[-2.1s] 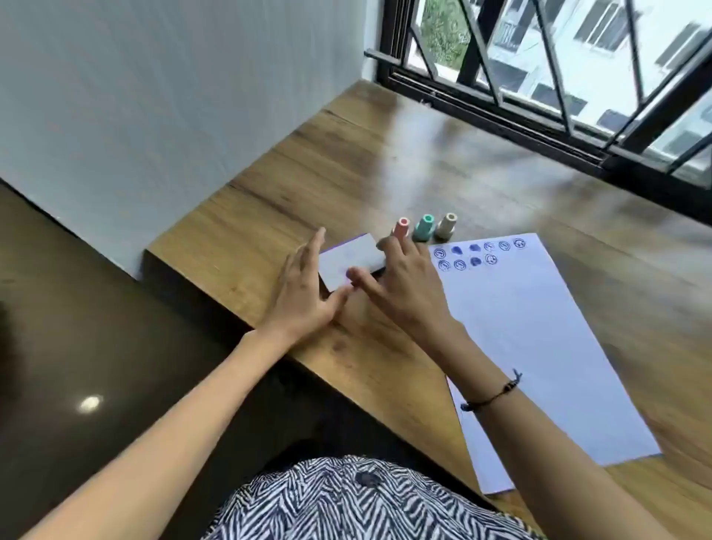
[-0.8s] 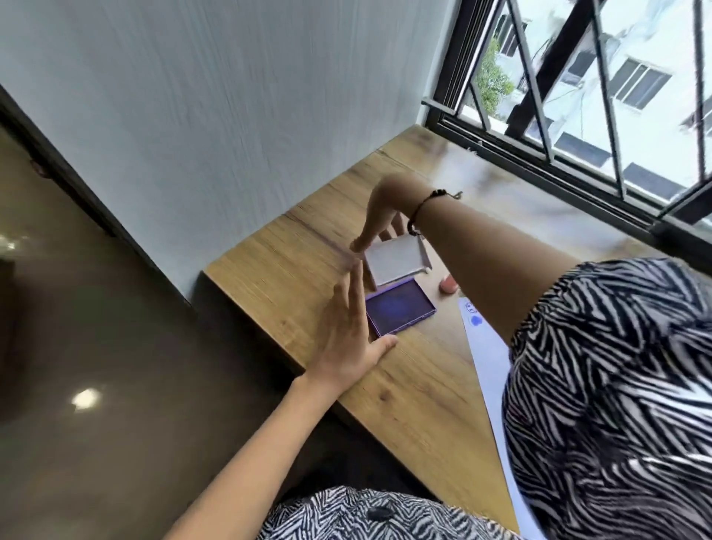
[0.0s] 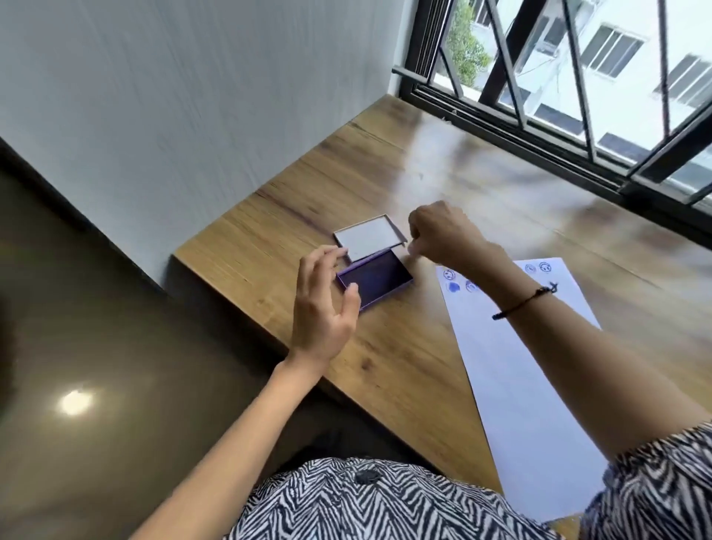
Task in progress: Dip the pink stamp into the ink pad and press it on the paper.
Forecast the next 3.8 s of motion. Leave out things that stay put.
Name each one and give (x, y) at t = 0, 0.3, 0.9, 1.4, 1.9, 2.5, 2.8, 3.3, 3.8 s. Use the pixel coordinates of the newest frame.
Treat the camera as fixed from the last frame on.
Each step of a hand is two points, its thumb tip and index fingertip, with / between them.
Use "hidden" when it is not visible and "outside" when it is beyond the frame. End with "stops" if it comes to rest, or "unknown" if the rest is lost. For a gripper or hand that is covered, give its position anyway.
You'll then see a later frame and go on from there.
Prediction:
pink stamp: (414, 251) (392, 259) (390, 251) (373, 276) (371, 276) (406, 264) (537, 268) (539, 278) (533, 280)
pink stamp cap: hidden (381, 260) (344, 266) (340, 271) (340, 271) (344, 273) (501, 303) (512, 318) (512, 319)
left hand: (352, 281)/(346, 249) (391, 262)/(385, 248) (347, 266)/(348, 261) (348, 276)/(341, 261) (347, 275)/(341, 262) (351, 275)/(344, 263) (502, 314)/(503, 292) (512, 326)/(510, 308) (514, 325)/(511, 304)
right hand: (420, 241)/(421, 239) (391, 261)/(387, 254) (388, 246)/(386, 246) (382, 269)/(375, 266) (372, 278)/(372, 265) (407, 258)/(403, 258) (538, 263)/(533, 262) (551, 272)/(547, 269) (544, 272)/(541, 270)

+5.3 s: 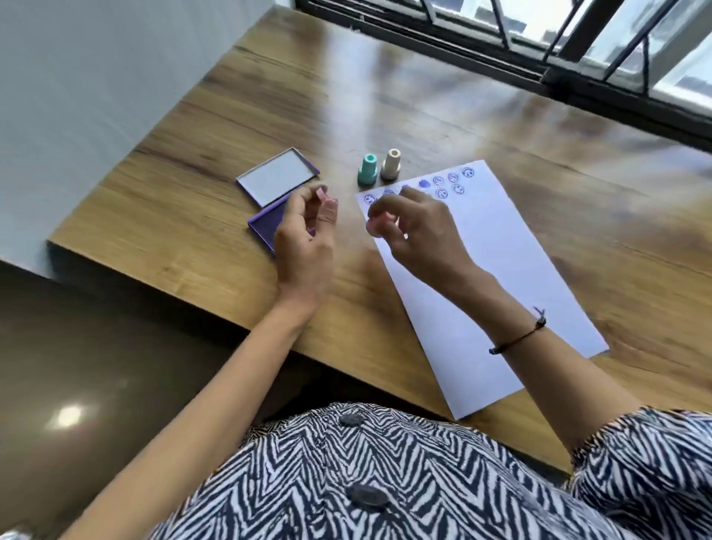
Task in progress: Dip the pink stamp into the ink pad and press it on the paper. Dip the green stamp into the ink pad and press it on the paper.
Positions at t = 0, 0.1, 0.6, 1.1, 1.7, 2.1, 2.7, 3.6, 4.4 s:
pink stamp: (378, 225) (358, 225) (330, 232) (337, 252) (343, 247) stops
green stamp: (368, 169) (368, 169) (368, 169) (368, 169) (354, 179) (292, 193) (291, 210) hidden (501, 166)
pink stamp cap: (323, 196) (318, 211) (314, 235) hidden hidden hidden hidden hidden hidden
green stamp cap: hidden hidden hidden hidden hidden (280, 199) (241, 216) (247, 218) (482, 219)
left hand: (331, 194)/(331, 185) (322, 210)/(323, 201) (319, 236)/(324, 231) (298, 215)/(304, 208) (279, 212)/(292, 208) (279, 203)/(277, 196) (248, 217)/(245, 214) (253, 218)/(251, 214) (484, 226)/(474, 218)
right hand: (384, 219)/(372, 220) (357, 218)/(350, 216) (326, 227)/(320, 228) (332, 243)/(334, 231) (361, 171)/(362, 162) (291, 189)/(282, 187) (288, 208)/(280, 204) (285, 217)/(277, 215) (507, 163)/(493, 158)

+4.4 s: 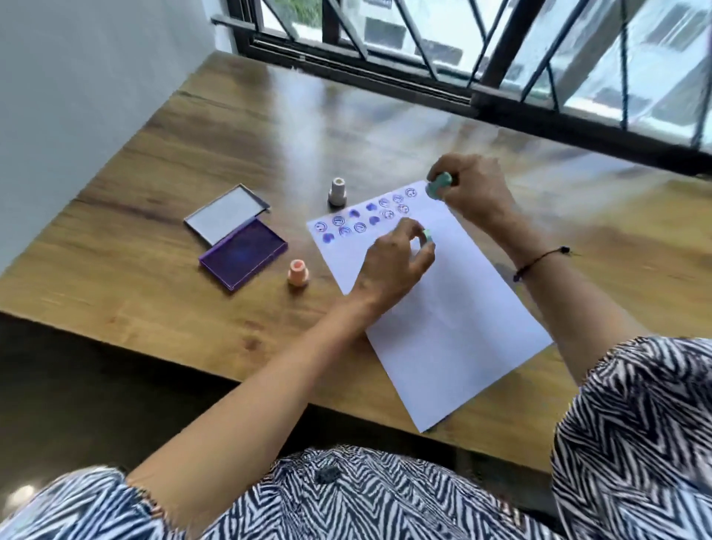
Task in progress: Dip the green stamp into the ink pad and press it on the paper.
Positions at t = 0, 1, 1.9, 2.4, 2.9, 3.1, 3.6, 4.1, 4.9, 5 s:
green stamp: (439, 185) (419, 198) (464, 167) (463, 186) (377, 190) (272, 213) (235, 251) (231, 250) (227, 246) (241, 226)
green stamp cap: (427, 236) (423, 246) (421, 240) (411, 234) (329, 212) (209, 233) (193, 260) (197, 261) (200, 262) (203, 258)
left hand: (429, 242)/(420, 235) (427, 251)/(414, 233) (424, 248)/(413, 230) (414, 241)/(406, 228) (336, 219)/(330, 206) (215, 236)/(207, 227) (200, 262)/(195, 260) (202, 262)/(194, 258) (205, 263)/(194, 256) (208, 258)/(196, 249)
right hand: (444, 182)/(431, 179) (425, 194)/(414, 193) (455, 170)/(453, 159) (460, 191)/(459, 180) (370, 198)/(368, 188) (277, 219)/(266, 213) (250, 249)/(242, 245) (246, 251)/(234, 248) (234, 245)/(230, 246) (248, 229)/(238, 225)

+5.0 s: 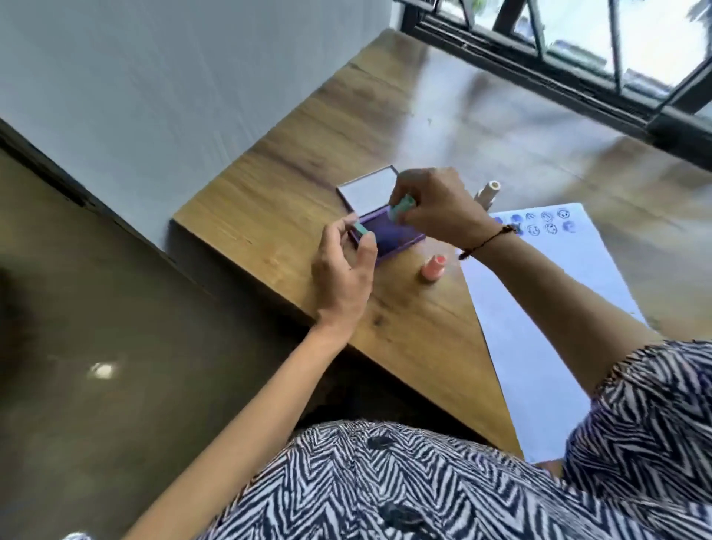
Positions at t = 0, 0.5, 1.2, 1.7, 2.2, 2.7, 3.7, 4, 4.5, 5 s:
green stamp: (402, 207) (643, 210) (595, 210) (583, 214) (586, 214) (586, 212) (673, 231) (632, 244) (574, 236) (456, 233)
green stamp cap: (360, 228) (611, 258) (598, 273) (598, 274) (600, 275) (599, 276) (598, 256) (606, 247) (553, 235) hidden
left hand: (368, 230)/(354, 218) (615, 265)/(604, 248) (604, 278)/(593, 263) (604, 278)/(592, 262) (604, 280)/(592, 261) (605, 280)/(592, 261) (606, 264)/(596, 252) (606, 259)/(613, 248) (548, 235)/(552, 232) (433, 191)/(430, 193)
right hand: (401, 211)/(392, 205) (631, 213)/(637, 204) (599, 211)/(588, 201) (591, 213)/(582, 208) (597, 215)/(588, 213) (596, 213)/(590, 211) (656, 234)/(674, 231) (624, 245)/(627, 236) (566, 235)/(573, 233) (451, 231)/(456, 224)

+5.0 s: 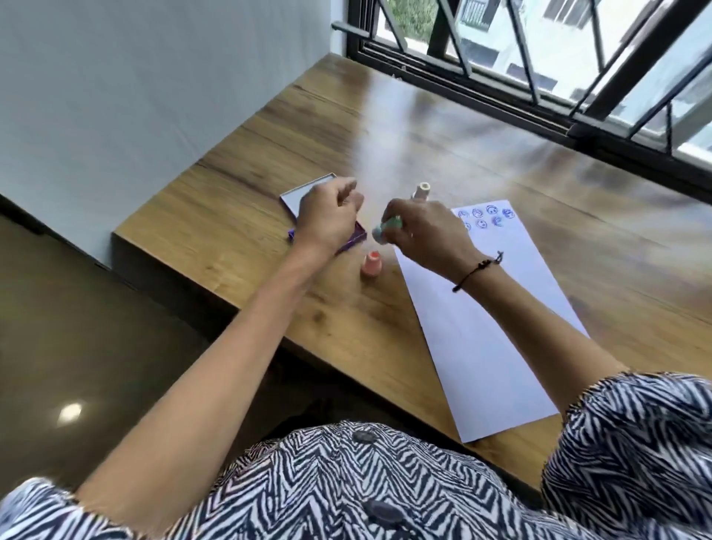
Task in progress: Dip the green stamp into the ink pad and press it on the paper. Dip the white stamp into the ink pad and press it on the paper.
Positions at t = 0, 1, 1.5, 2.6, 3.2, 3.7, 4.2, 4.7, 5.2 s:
white stamp: (422, 193) (390, 189) (327, 202) hidden hidden (420, 222) (409, 249) stops
white stamp cap: hidden hidden (316, 204) (287, 224) (287, 226) (441, 292) (433, 298) stops
left hand: (360, 192)/(360, 195) (347, 211)/(353, 203) (318, 209)/(319, 209) (293, 220)/(294, 221) (294, 227)/(294, 226) (438, 297)/(439, 275) (431, 299)/(427, 282) (433, 303)/(429, 282) (434, 304)/(430, 286)
right hand: (382, 228)/(388, 222) (392, 189)/(392, 184) (328, 197)/(327, 199) (329, 228)/(323, 228) (327, 227)/(320, 226) (428, 217)/(414, 217) (415, 243)/(401, 244) stops

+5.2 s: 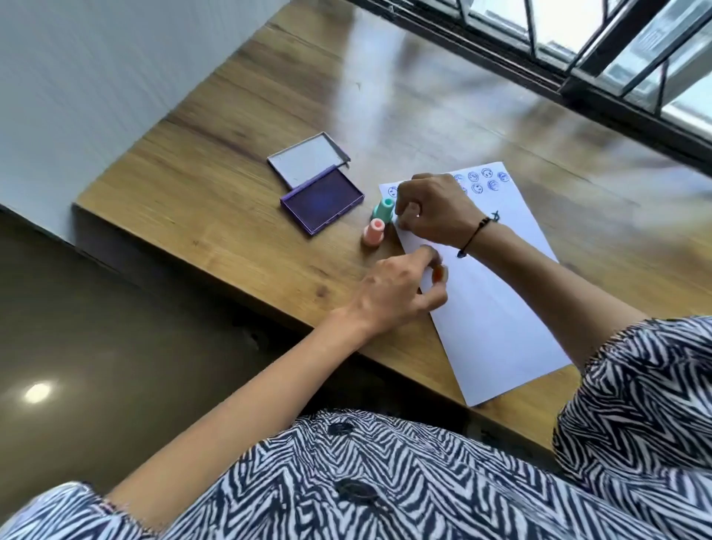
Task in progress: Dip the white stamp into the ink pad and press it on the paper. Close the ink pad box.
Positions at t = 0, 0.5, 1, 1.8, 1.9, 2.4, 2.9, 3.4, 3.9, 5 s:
white ink pad lid: (307, 160) (307, 160) (307, 160) (307, 160) (307, 160) (307, 160) (286, 133) (327, 154) (316, 155) (318, 195)
white stamp: (408, 216) (466, 221) (451, 234) (409, 261) (396, 272) (395, 263) (395, 263) (395, 263) (395, 263) hidden
white stamp cap: (438, 273) (438, 271) (436, 233) hidden hidden hidden hidden hidden hidden hidden
left hand: (442, 275)/(436, 256) (443, 280)/(439, 254) (434, 236)/(439, 227) (384, 225)/(371, 229) (347, 215)/(337, 219) (300, 207)/(291, 201) (271, 186)/(272, 193) (303, 161)/(295, 168) (295, 153)/(291, 154) (323, 235)/(263, 147)
right hand: (418, 209)/(401, 213) (461, 220)/(466, 210) (450, 237)/(457, 225) (413, 253)/(409, 256) (400, 257)/(396, 254) (285, 165)/(324, 137) (238, 126)/(269, 94) (305, 181)/(337, 100) (297, 197)/(332, 112) (289, 210)/(339, 185)

